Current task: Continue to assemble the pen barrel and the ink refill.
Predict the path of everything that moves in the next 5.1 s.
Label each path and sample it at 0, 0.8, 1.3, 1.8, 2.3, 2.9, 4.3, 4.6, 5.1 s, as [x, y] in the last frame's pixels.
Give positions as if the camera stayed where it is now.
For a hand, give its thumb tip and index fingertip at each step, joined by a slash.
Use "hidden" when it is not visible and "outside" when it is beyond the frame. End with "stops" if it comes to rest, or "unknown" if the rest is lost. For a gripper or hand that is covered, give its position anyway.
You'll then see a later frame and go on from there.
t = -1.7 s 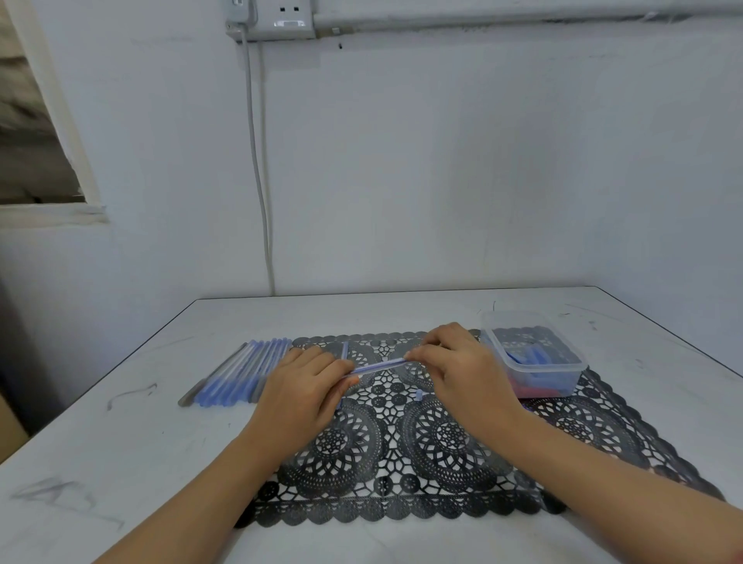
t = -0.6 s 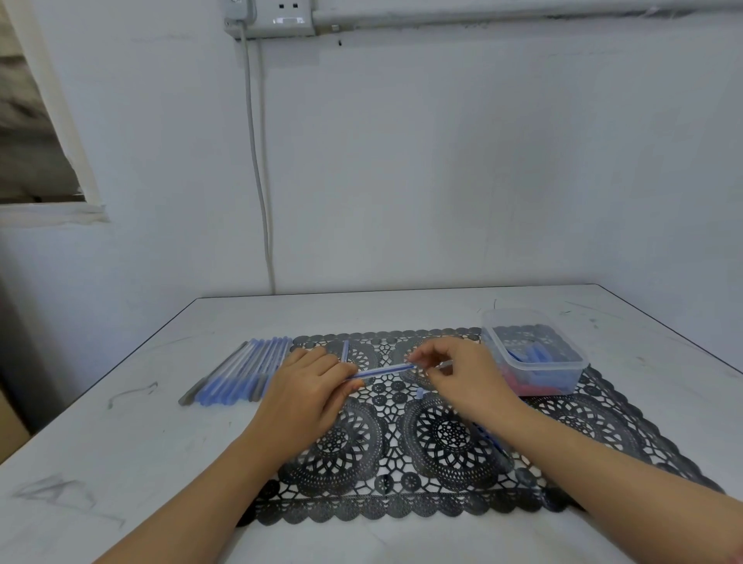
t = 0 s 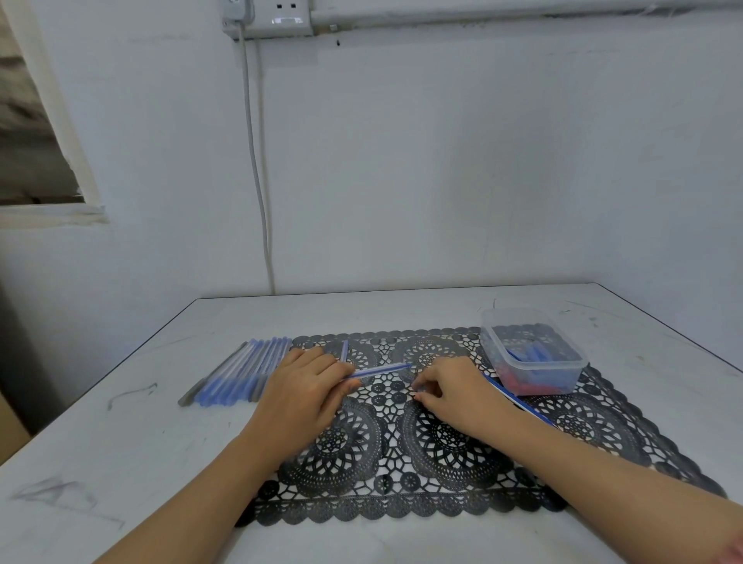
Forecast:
clear blue pen: [362, 372] [362, 371] [365, 375] [365, 374] [364, 371] [366, 375] [325, 342] [221, 329] [195, 371]
small blue pen end plug: [416, 390] [410, 364] [408, 369] [411, 368] hidden hidden hidden hidden hidden
left hand: [358, 375]/[352, 373] [357, 375]/[351, 373] [361, 377]/[354, 375] [359, 377]/[354, 371] [356, 374]/[353, 366] [360, 374]/[356, 370] [317, 350]/[315, 351] [211, 347]/[212, 340] [193, 376]/[197, 372]
right hand: [411, 387]/[404, 379] [413, 363]/[404, 353] [407, 371]/[399, 360] [411, 358]/[397, 350] [405, 357]/[400, 370] [409, 352]/[409, 376] [381, 396]/[376, 373] [371, 442]/[375, 376] [368, 442]/[371, 380]

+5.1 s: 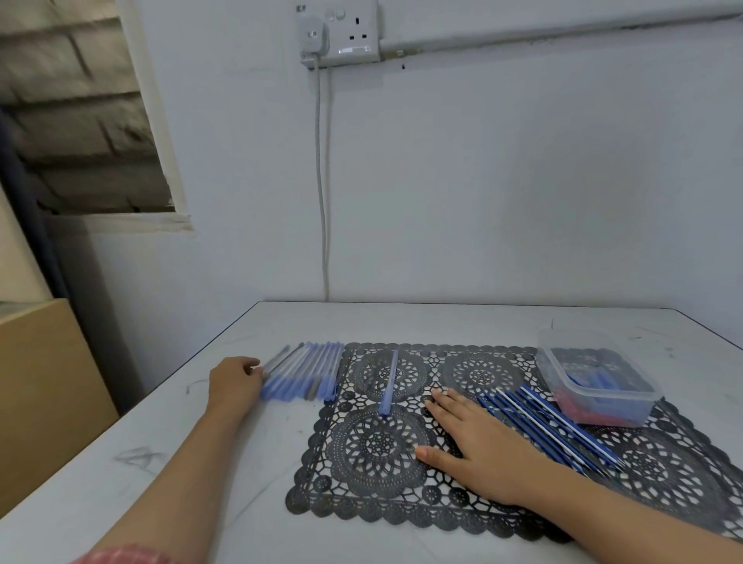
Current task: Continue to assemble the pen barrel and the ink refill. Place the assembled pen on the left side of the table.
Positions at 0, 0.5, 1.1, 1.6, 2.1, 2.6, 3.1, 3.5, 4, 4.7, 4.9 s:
clear blue pen: [390, 383] [390, 383] [389, 387] [392, 389] [393, 377] [392, 358] [408, 368] [408, 372] [403, 379] stops
left hand: [256, 371]/[260, 368] [239, 372]/[247, 358] [252, 370]/[260, 383] [252, 369]/[259, 383] [264, 357]/[272, 351] [394, 366]/[388, 362] [398, 369]/[395, 364] [399, 370]/[398, 375] [393, 375]/[392, 378] [394, 365]/[389, 370] [395, 365]/[390, 370]
right hand: [419, 451]/[421, 391] [419, 448]/[420, 394] [394, 360]/[403, 366] [393, 362]/[390, 363] [391, 339]/[385, 325] [423, 337]/[425, 328] [447, 362]/[435, 349] [463, 372]/[449, 369] [448, 385]/[439, 374] [448, 375]/[439, 364] [451, 385]/[437, 361]

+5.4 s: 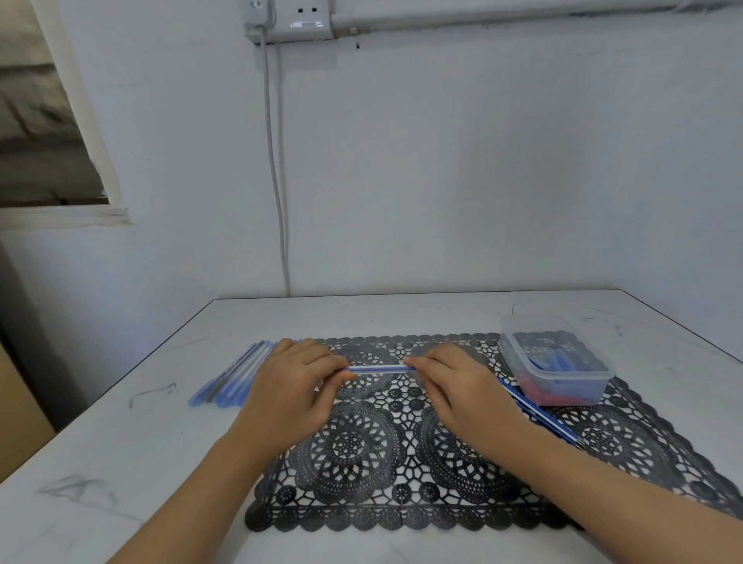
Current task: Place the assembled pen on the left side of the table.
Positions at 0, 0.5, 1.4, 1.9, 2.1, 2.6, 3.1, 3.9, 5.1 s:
clear blue pen: [360, 369] [356, 368] [341, 355] [340, 356] [341, 355] [344, 357] [355, 364] [357, 364] [367, 378]
small blue pen end plug: hidden hidden [429, 360] [417, 403] [417, 404] [427, 406] stops
blue ink refill: hidden hidden [392, 350] [392, 351] [392, 352] [393, 354] [405, 361] [483, 347] hidden
left hand: [352, 370]/[349, 369] [344, 364]/[343, 368] [328, 353]/[328, 358] [330, 353]/[330, 359] [331, 355]/[330, 359] [332, 356]/[331, 361] [344, 363]/[343, 366] [352, 372]/[345, 376] [361, 388]/[349, 395]
right hand: [421, 381]/[407, 361] [421, 375]/[408, 359] [422, 361]/[429, 355] [419, 396]/[404, 389] [414, 400]/[404, 384] [419, 376]/[412, 354] [420, 363]/[415, 352] [472, 298]/[466, 295] [535, 336]/[539, 339]

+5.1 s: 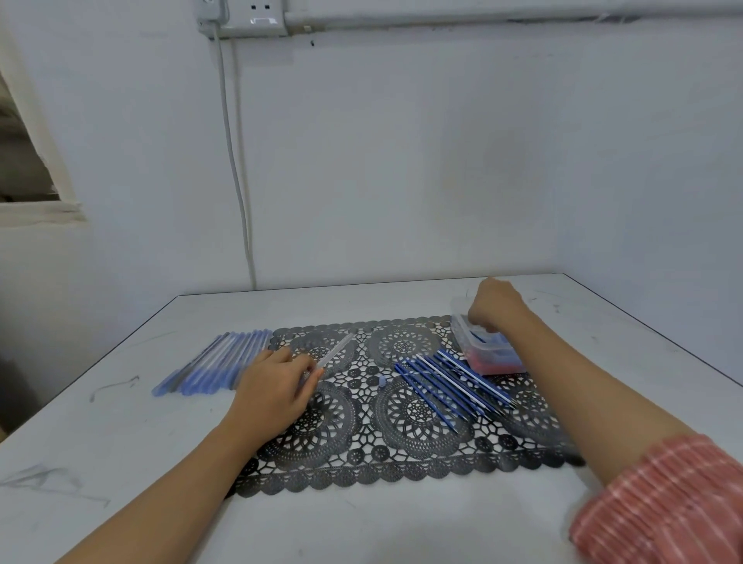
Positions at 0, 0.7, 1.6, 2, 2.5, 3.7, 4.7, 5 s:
small blue pen end plug: [382, 380] [382, 380] [382, 380] [382, 380] [382, 380] [382, 380] [377, 372] [377, 327]
blue ink refill: [479, 336] [485, 313] [400, 294] [403, 299] [399, 301] [350, 342] hidden hidden
left hand: [321, 367]/[310, 376] [317, 368]/[308, 376] [315, 352]/[310, 359] [319, 358]/[312, 360] [321, 361]/[314, 363] stops
right hand: [479, 314]/[483, 316] [483, 295]/[476, 292] [414, 275]/[421, 250] [418, 285]/[430, 265] [414, 288]/[426, 267] [376, 335]/[364, 325] [376, 366]/[371, 365] [382, 334]/[376, 327]

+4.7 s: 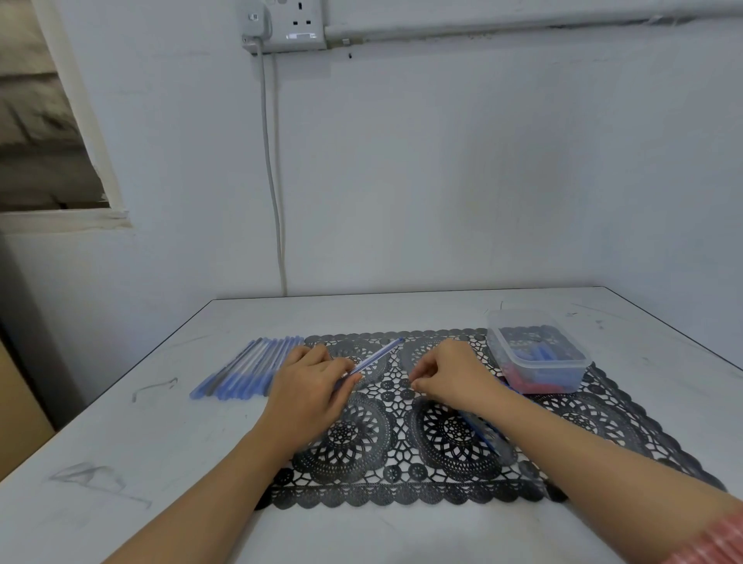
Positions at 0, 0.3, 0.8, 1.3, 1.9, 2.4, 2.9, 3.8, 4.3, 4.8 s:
small blue pen end plug: [412, 386] [413, 340] [409, 346] hidden hidden hidden hidden hidden hidden hidden
left hand: [356, 373]/[350, 373] [360, 373]/[354, 374] [362, 373]/[358, 372] [362, 371]/[357, 368] [357, 368]/[349, 394] [356, 364]/[345, 388] [359, 363]/[349, 388] [360, 370]/[350, 403] stops
right hand: [411, 380]/[406, 378] [418, 347]/[412, 339] [412, 349]/[402, 342] [408, 338]/[409, 353] [406, 357]/[396, 334] [411, 331]/[411, 363] [405, 339]/[413, 356] [406, 354]/[403, 350] [403, 335]/[406, 355] [403, 339]/[409, 363]

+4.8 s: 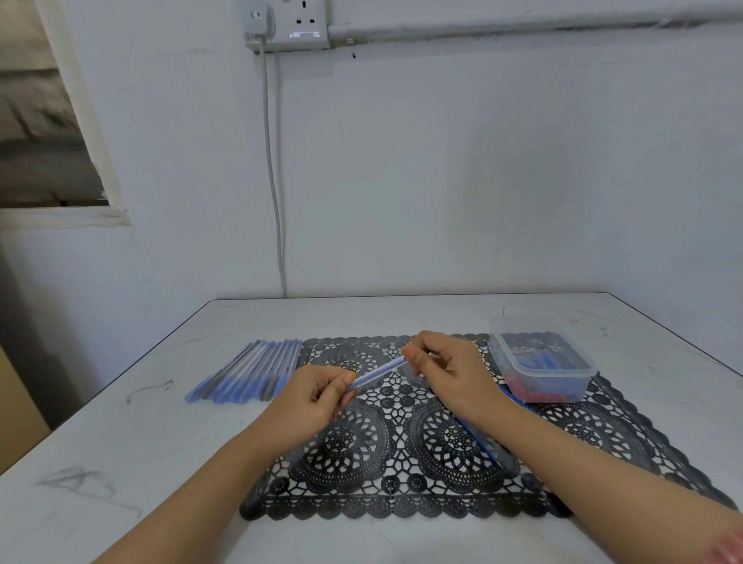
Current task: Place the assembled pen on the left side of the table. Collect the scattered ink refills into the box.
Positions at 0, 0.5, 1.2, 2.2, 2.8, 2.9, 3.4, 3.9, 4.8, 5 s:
clear blue pen: [366, 377] [369, 374] [368, 385] [215, 335] [201, 372] [208, 371] [199, 380] stops
bunch of blue ink refills: [482, 433] [482, 433] [482, 433] [482, 433] [482, 433] [482, 433] [482, 433] [499, 421] [511, 422] [510, 419]
left hand: [353, 371]/[345, 408] [362, 380]/[343, 408] [369, 385]/[349, 416] [219, 336]/[219, 356] [207, 371]/[205, 377] [211, 367]/[204, 374] [274, 339]/[270, 327] [428, 398]/[453, 362] [455, 393]/[480, 386] [454, 390]/[474, 386]
right hand: [404, 345]/[409, 370] [405, 344]/[404, 369] [402, 346]/[409, 375] [421, 380]/[427, 407] [486, 392]/[490, 408] [497, 396]/[492, 407] [513, 400]/[536, 408] [503, 415]/[531, 418] [515, 411]/[519, 409] [509, 414]/[515, 410]

